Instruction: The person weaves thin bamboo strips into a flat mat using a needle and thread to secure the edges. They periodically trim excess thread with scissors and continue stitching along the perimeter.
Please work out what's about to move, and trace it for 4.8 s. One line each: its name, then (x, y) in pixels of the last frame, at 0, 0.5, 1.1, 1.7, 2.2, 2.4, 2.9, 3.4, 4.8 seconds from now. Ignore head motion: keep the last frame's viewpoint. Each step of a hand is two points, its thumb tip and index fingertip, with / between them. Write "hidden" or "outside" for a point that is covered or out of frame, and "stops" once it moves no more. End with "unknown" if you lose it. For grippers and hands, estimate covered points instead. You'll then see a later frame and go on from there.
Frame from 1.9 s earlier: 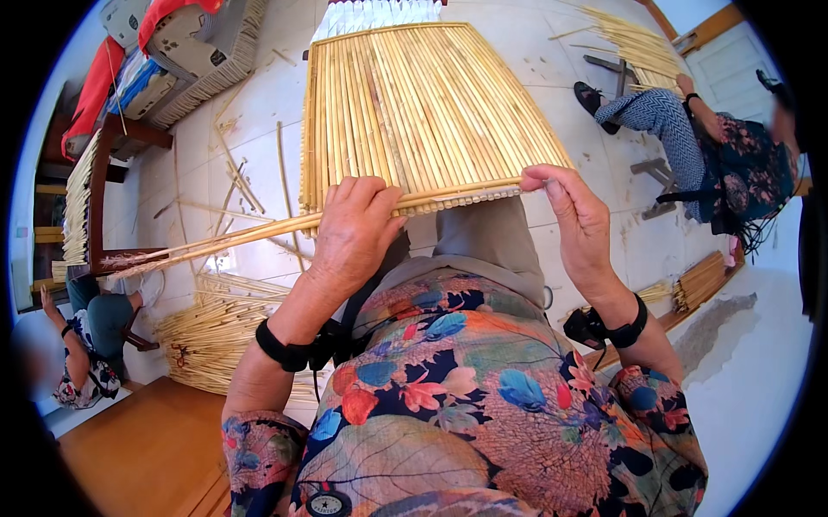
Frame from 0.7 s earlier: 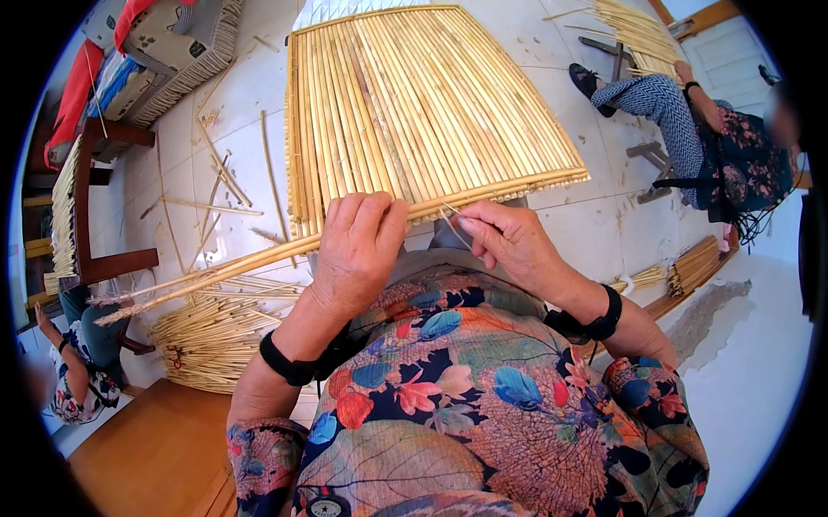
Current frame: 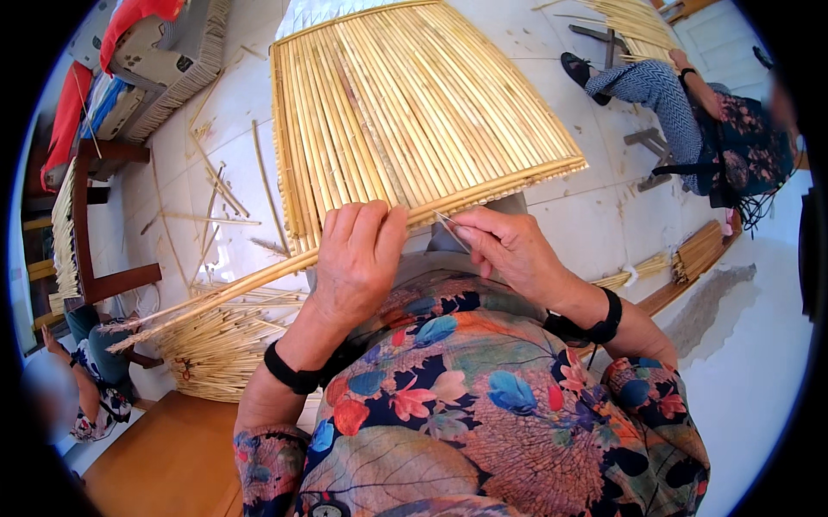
woven bamboo strip mat: (406, 112) (406, 112) (404, 113) (404, 111) (404, 110) (404, 110) (400, 110) (397, 110) (374, 114)
needle with white thread: (448, 220) (510, 185) (455, 219) (459, 220) (458, 219) (458, 219) (456, 220) (454, 216) (432, 191)
right hand: (463, 234)/(449, 224) (522, 194)/(517, 184) (470, 236)/(464, 222) (479, 244)/(467, 227) (480, 247)/(466, 229) (478, 247)/(467, 231) (474, 243)/(465, 231) (471, 232)/(463, 223) (434, 192)/(445, 187)

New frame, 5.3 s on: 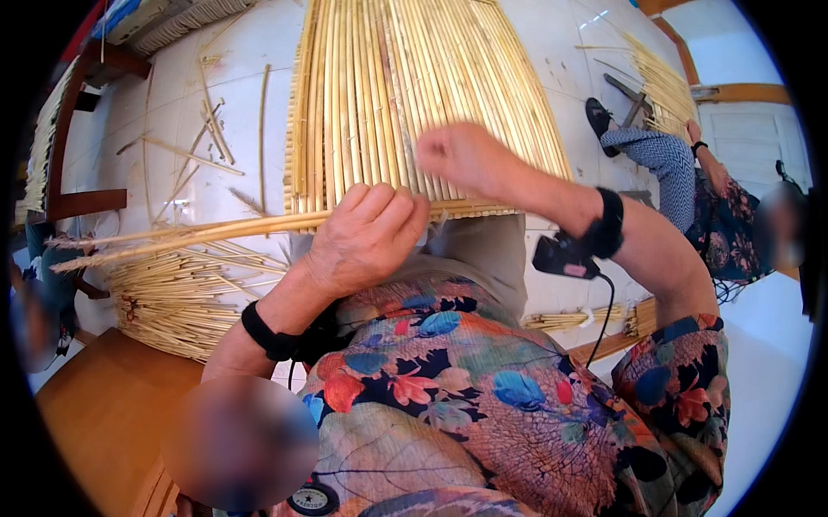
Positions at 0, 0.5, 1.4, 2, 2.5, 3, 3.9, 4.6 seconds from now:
woven bamboo strip mat: (417, 97) (405, 102) (412, 123) (406, 104) (393, 123) (389, 140) (383, 148) (385, 145)
needle with white thread: (415, 119) (376, 42) (355, 61) (460, 128) (419, 186) (410, 189) (422, 222) (423, 219)
left hand: (401, 232)/(419, 203) (399, 225)/(417, 193) (407, 239)/(425, 207) (385, 229)/(399, 198) (356, 241)/(365, 204) (352, 248)/(360, 217) (360, 251)/(364, 227) (363, 250)/(369, 228)
right hand: (416, 145)/(430, 152) (388, 43)/(394, 62) (359, 62)/(367, 78) (480, 128)/(472, 136) (453, 190)/(442, 181) (435, 186)/(430, 181) (459, 224)/(435, 216) (473, 233)/(436, 214)

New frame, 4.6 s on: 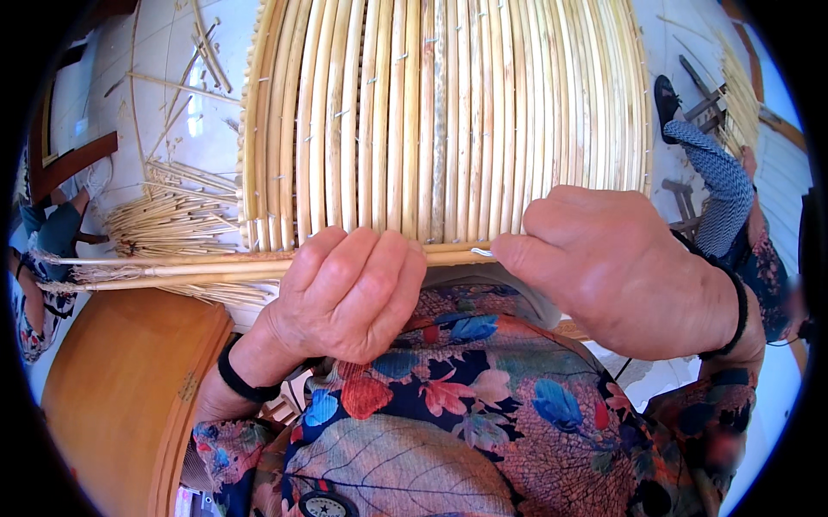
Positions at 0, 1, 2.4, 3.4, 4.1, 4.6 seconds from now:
woven bamboo strip mat: (442, 116) (434, 28) (435, 82) (429, 82) hidden (767, 309)
needle with white thread: (486, 251) (507, 234) (520, 240) hidden (637, 329) hidden
left hand: (395, 273)/(407, 248) (396, 258)/(409, 231) (408, 257)/(413, 237) (422, 275)/(427, 249) (600, 220)/(729, 205) unknown
right hand: (548, 286)/(509, 255) (567, 257)/(550, 245) (589, 248)/(582, 238) (512, 275)/(506, 258) unknown

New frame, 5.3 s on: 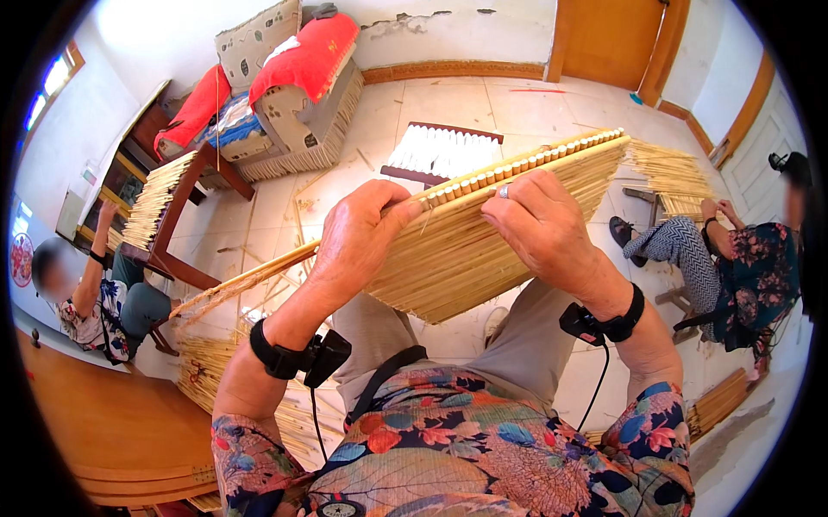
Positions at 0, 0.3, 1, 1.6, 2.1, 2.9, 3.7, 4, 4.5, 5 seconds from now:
woven bamboo strip mat: (466, 242) (462, 246) (466, 259) (446, 264) (444, 267) (443, 261) (461, 230) (477, 250) (471, 259) (478, 245)
needle with white thread: (427, 221) (426, 227) (443, 256) hidden hidden hidden (467, 296) (448, 348) (460, 392) (490, 321)
left hand: (411, 206)/(402, 203) (408, 211)/(401, 206) (430, 239)/(419, 226) (429, 238)/(421, 220) (429, 240)/(434, 216) (411, 225)/(410, 201) (419, 252)/(418, 222) (435, 278)/(435, 249) (434, 325)/(443, 300) (442, 282)/(452, 254)
right hand: (503, 222)/(497, 208) (502, 230)/(495, 216) (515, 264)/(509, 252) (468, 247)/(463, 239) (464, 261)/(466, 254) (448, 227)/(443, 218) (467, 294)/(462, 303) (452, 349)/(451, 346) (472, 386)/(469, 385) (502, 317)/(492, 326)

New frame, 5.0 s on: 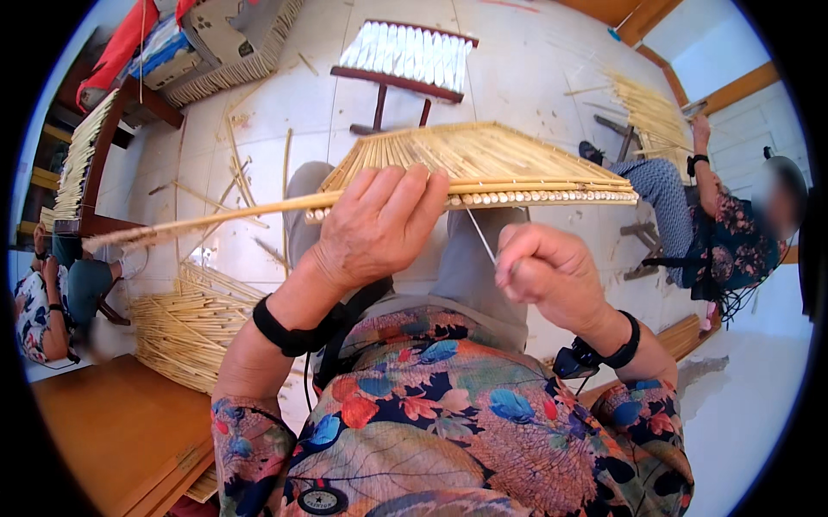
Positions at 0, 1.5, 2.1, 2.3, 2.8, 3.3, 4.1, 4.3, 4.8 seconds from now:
woven bamboo strip mat: (472, 164) (541, 223) (421, 196) (436, 215) (426, 223) (412, 223) (408, 231) stops
needle with white thread: (498, 273) outside (442, 126) (451, 178) (460, 198) (428, 189) (429, 195) (430, 192) (420, 177)
left hand: (421, 209)/(438, 174) (315, 120)/(326, 17) (402, 163)/(413, 138) (415, 187)/(424, 164) (404, 194)/(411, 170) (395, 188)/(401, 178) (388, 199)/(399, 168) stops

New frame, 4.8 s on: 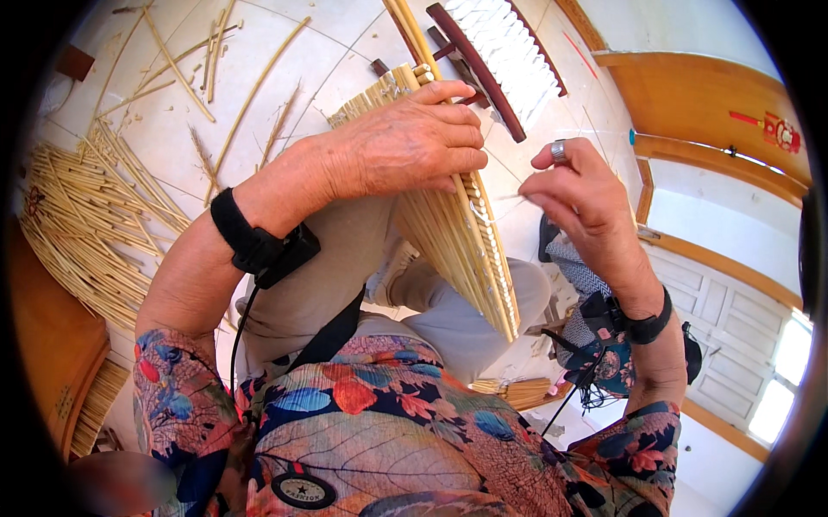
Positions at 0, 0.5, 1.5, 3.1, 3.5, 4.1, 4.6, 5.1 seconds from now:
needle with white thread: (511, 196) (489, 204) (494, 193) (494, 197) (492, 199) (493, 194) (486, 201) (495, 197)
left hand: (440, 183)/(481, 163) (439, 182)/(480, 162) (440, 184)/(480, 162) (435, 177)/(479, 159) (441, 169)/(479, 159) (444, 166)/(478, 159) (445, 170)/(473, 162) (436, 168)/(479, 160)
right hand: (537, 193)/(534, 185) (512, 214)/(511, 205) (540, 195)/(520, 186) (541, 208)/(517, 194) (539, 216)/(515, 198) (541, 201)/(516, 189) (530, 205)/(500, 192) (549, 207)/(518, 187)

